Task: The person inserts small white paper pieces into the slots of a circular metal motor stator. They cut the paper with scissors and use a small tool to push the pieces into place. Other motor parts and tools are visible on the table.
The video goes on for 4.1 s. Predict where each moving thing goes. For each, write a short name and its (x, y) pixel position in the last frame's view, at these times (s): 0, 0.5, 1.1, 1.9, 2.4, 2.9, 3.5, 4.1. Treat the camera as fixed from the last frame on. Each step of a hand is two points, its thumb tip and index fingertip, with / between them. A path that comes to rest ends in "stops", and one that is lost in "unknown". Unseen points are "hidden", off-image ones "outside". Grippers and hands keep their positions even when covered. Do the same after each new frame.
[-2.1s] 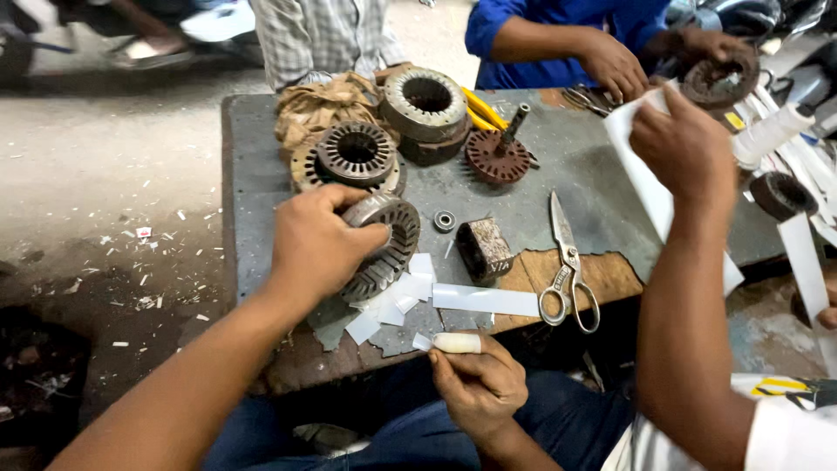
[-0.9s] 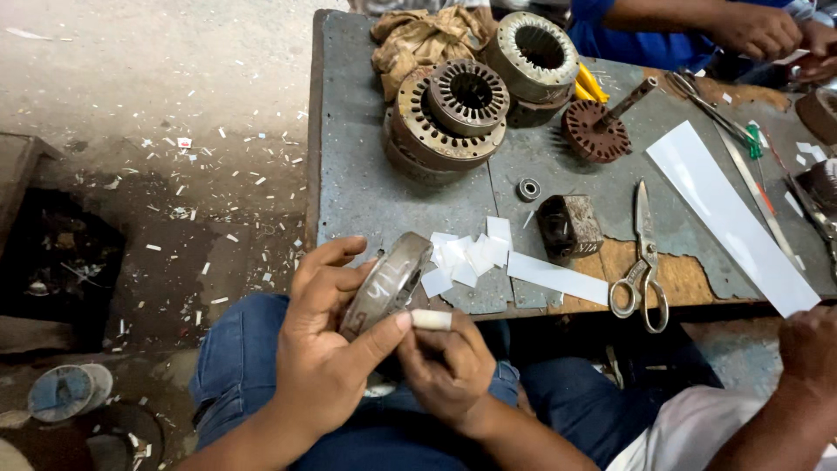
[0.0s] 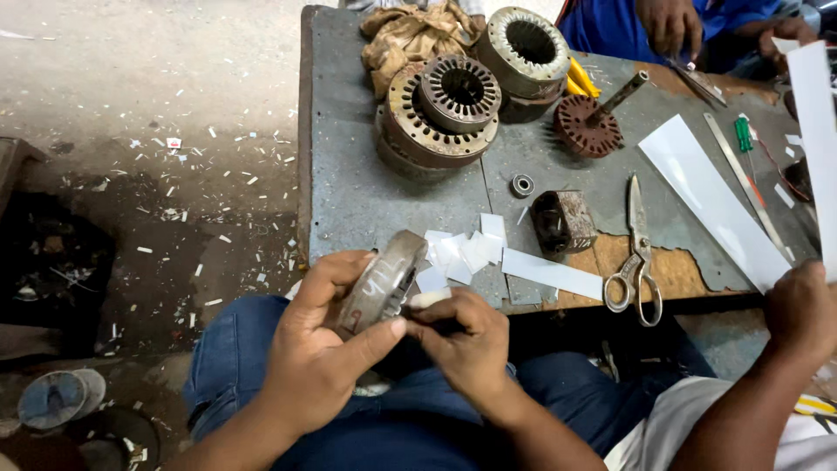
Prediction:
grey slotted metal stator with red marking: (383, 284) (392, 297) hidden hidden (420, 305) (347, 306) (358, 302) (358, 294)
small white paper piece: hidden hidden (480, 333) (485, 330) (471, 301) (382, 337) (382, 336) hidden
left hand: (398, 328)/(379, 267) (410, 343)/(386, 271) (457, 345)/(483, 316) (477, 351)/(473, 335) (453, 322)/(442, 262) (346, 281)/(363, 238) (373, 305)/(374, 249) (375, 310)/(370, 253)
right hand: (404, 326)/(423, 317) (418, 337)/(426, 291) (495, 327)/(474, 275) (495, 349)/(504, 336) (488, 318)/(495, 320) (396, 347)/(406, 348) (381, 357)/(399, 325) (395, 335)/(414, 313)

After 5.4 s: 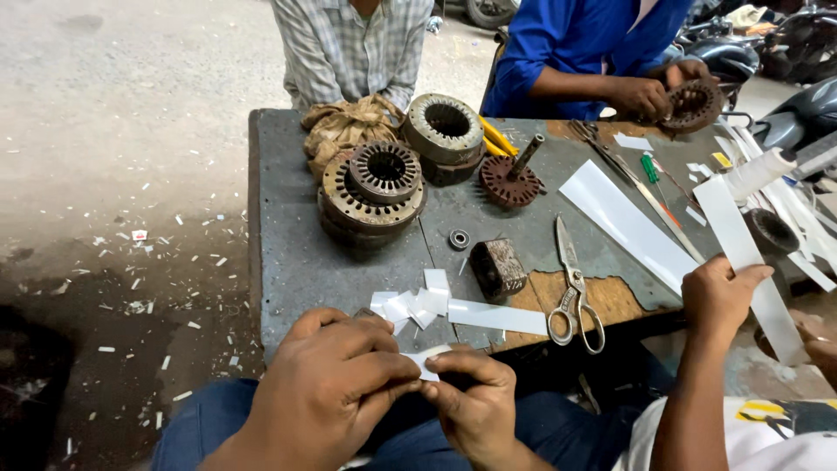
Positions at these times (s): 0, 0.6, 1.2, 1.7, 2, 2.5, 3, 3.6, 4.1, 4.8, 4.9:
grey slotted metal stator with red marking: (369, 318) (371, 320) (306, 352) (300, 363) (297, 369) (292, 378) (288, 385) (301, 367) (301, 367) (300, 366) (287, 384)
small white paper piece: (421, 365) (414, 371) (371, 385) (388, 374) (401, 365) (352, 409) (336, 400) (379, 406) (399, 384) (365, 389) (346, 419)
left hand: (411, 392)/(407, 371) (409, 392)/(401, 382) (323, 365)/(306, 295) (399, 381)/(403, 361) (393, 388)/(385, 381) (292, 362)/(295, 313) (296, 385)/(290, 318) (326, 391)/(288, 313) (393, 402)/(388, 370) (322, 377)/(282, 308) (288, 381)/(286, 319)
right hand: (430, 393)/(437, 371) (423, 386)/(427, 374) (383, 386)/(387, 378) (425, 373)/(424, 363) (410, 382)/(416, 373) (362, 408)/(376, 407) (346, 397)/(357, 395) (404, 402)/(410, 393) (415, 390)/(419, 380) (379, 396)/(392, 393) (360, 419)/(372, 414)

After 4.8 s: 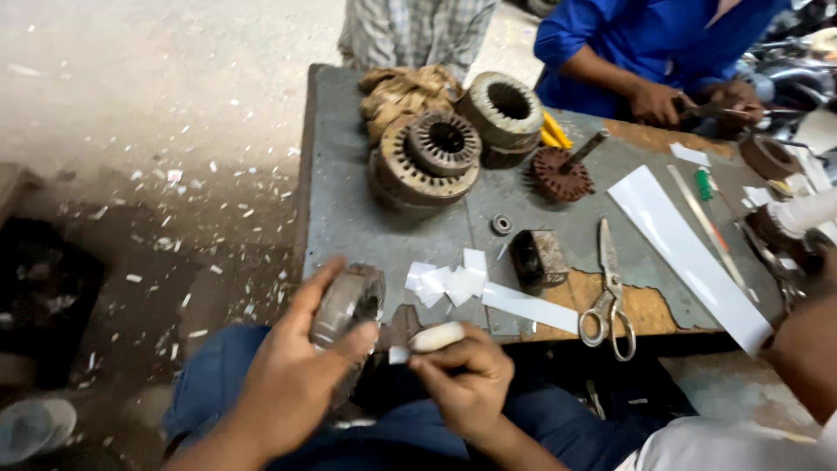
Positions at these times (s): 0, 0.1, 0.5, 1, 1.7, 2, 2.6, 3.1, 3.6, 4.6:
grey slotted metal stator with red marking: (348, 318) (333, 333) (339, 334) (342, 329) (347, 325) (360, 322) (411, 280) hidden hidden (351, 325)
small white paper piece: (399, 355) (376, 379) (369, 357) (377, 368) hidden hidden hidden hidden hidden hidden
small white paper piece: hidden hidden hidden hidden hidden hidden hidden (477, 326) (455, 333) (381, 353)
left hand: (369, 332)/(336, 260) (337, 330)/(337, 271) (342, 347)/(343, 279) (349, 343)/(347, 279) (359, 351)/(352, 283) (371, 344)/(353, 279) (418, 332)/(432, 283) (457, 333)/(469, 314) (456, 338)/(452, 325) (346, 316)/(363, 257)
right hand: (411, 363)/(425, 363) (389, 381)/(402, 379) (382, 364)/(394, 363) (379, 382)/(396, 351) (377, 364)/(399, 348) (455, 308)/(472, 286) (488, 283)/(495, 270) (491, 342)/(477, 322) (471, 332)/(472, 329) (381, 371)/(397, 346)

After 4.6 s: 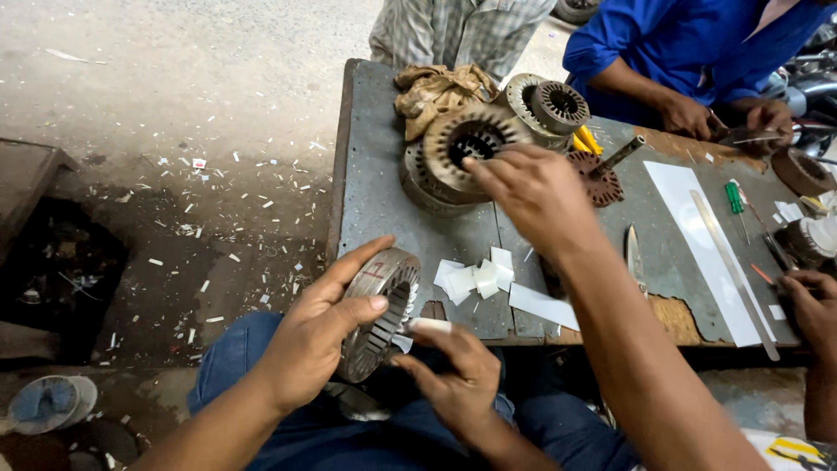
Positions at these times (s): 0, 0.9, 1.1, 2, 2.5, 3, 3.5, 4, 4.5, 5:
grey slotted metal stator with red marking: (379, 311) (415, 306) (427, 293) (452, 323) (436, 313) (422, 304) (410, 296) (379, 314) (388, 310) (391, 306)
small white paper piece: hidden hidden hidden (508, 254) (495, 323) (482, 329) (430, 345) (400, 342) (401, 361) hidden
left hand: (377, 301)/(395, 247) (427, 321)/(430, 262) (440, 317)/(442, 261) (477, 330)/(489, 302) (482, 339)/(492, 319) (481, 352)/(475, 337) (434, 315)/(419, 251) (388, 311)/(392, 257) (409, 328)/(402, 266) (410, 331)/(405, 270)
right hand: (400, 361)/(418, 338) (454, 337)/(486, 295) (458, 356)/(478, 313) (524, 260)/(524, 253) (500, 341)/(504, 311) (485, 341)/(493, 339) (440, 358)/(457, 361) (406, 353)/(420, 360) (396, 377)/(426, 341) (400, 354)/(418, 335)

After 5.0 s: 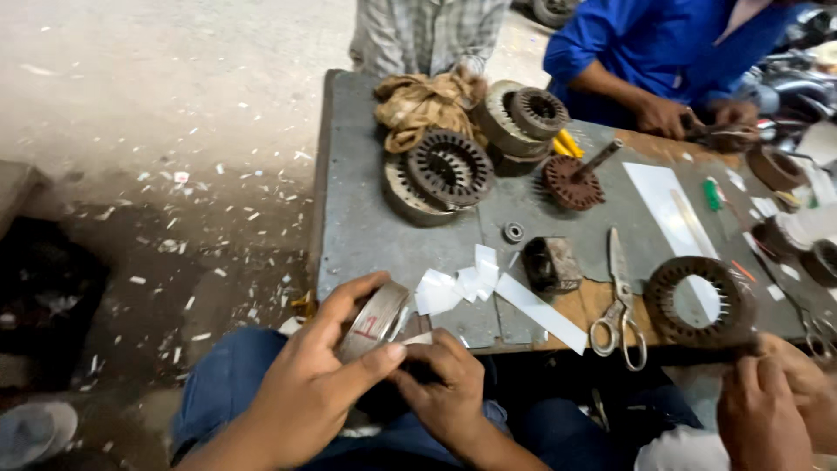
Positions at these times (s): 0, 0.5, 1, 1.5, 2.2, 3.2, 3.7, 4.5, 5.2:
grey slotted metal stator with red marking: (375, 324) (409, 316) hidden hidden (373, 299) (354, 339) (346, 351) (358, 343) (406, 314)
small white paper piece: hidden hidden (439, 349) (433, 351) (426, 353) (386, 385) (371, 378) hidden hidden
left hand: (394, 350)/(388, 286) (422, 335)/(412, 282) (428, 351)/(463, 336) (449, 367)/(469, 342) (357, 346)/(379, 332) (360, 334)/(372, 272) (348, 367)/(349, 286) (368, 380)/(360, 295) (412, 342)/(415, 282)
right hand: (391, 369)/(407, 349) (432, 370)/(451, 315) (436, 369)/(443, 351) (450, 365)/(462, 349) (475, 381)/(480, 367) (397, 395)/(410, 393) (379, 381)/(392, 381) (392, 390)/(413, 360) (423, 372)/(442, 323)

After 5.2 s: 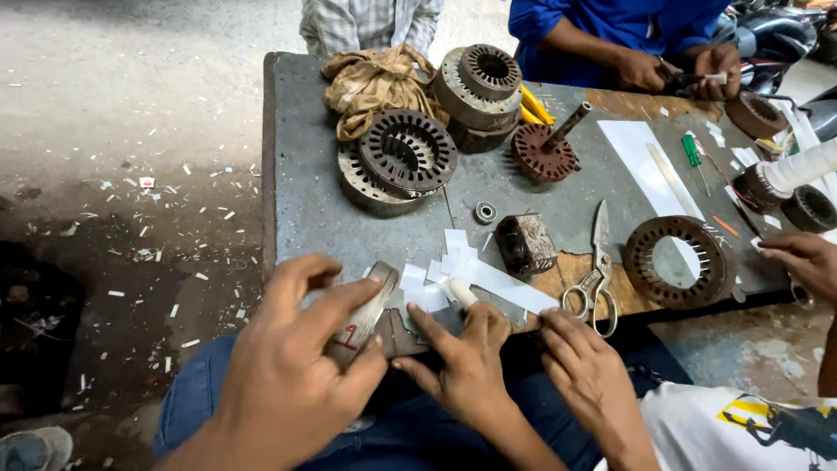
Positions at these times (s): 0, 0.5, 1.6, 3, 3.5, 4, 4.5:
grey slotted metal stator with red marking: (364, 315) (384, 286) (341, 302) (337, 302) (363, 293) (346, 287) (333, 303)
small white paper piece: hidden hidden (405, 276) (405, 276) (405, 276) (397, 322) (387, 359)
left hand: (374, 343)/(370, 280) (428, 365)/(453, 344) (358, 313)/(343, 261) (353, 320)/(344, 258) (379, 317)/(361, 258) (354, 371)/(383, 338) (316, 367)/(356, 361)
right hand: (402, 365)/(415, 313) (461, 323)/(455, 317) (396, 354)/(405, 354) (358, 353)/(364, 336) (389, 356)/(409, 302) (423, 329)/(426, 332) (412, 395)/(428, 366)

